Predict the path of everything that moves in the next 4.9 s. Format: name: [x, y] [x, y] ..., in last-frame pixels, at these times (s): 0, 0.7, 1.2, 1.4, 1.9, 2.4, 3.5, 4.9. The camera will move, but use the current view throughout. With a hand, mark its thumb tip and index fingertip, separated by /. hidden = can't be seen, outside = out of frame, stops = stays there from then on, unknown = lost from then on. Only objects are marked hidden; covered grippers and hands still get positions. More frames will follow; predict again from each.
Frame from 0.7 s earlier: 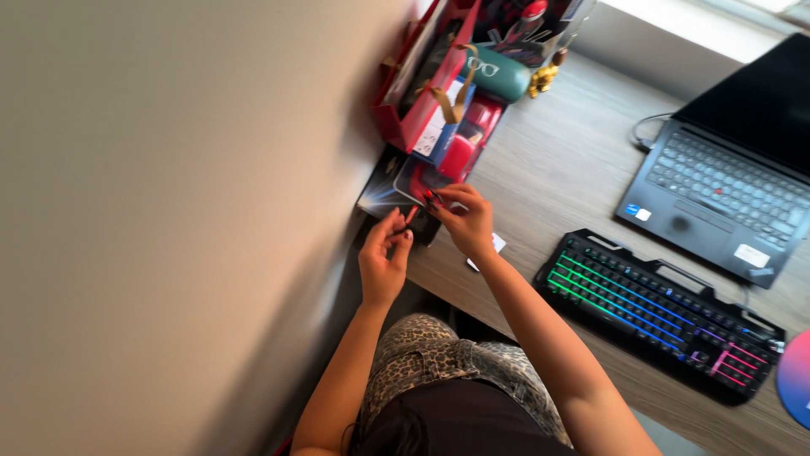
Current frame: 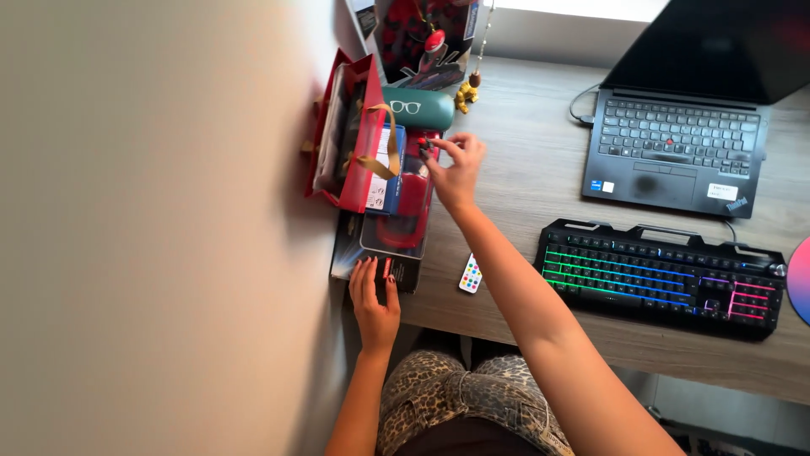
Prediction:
small white remote with colored buttons: [472, 274] [472, 274] [472, 274] [472, 274] [472, 274] [483, 263] [373, 216] hidden
left hand: [389, 276]/[375, 259] [391, 275]/[379, 260] [392, 275]/[379, 260] [392, 275]/[380, 259] [397, 277]/[384, 262] [487, 283]/[472, 246] [381, 230]/[381, 243] outside
right hand: [428, 151]/[433, 143] [419, 151]/[426, 143] [418, 155]/[425, 145] [416, 154]/[425, 144] [462, 176]/[485, 148] [493, 275]/[504, 256] [421, 242]/[417, 221] outside

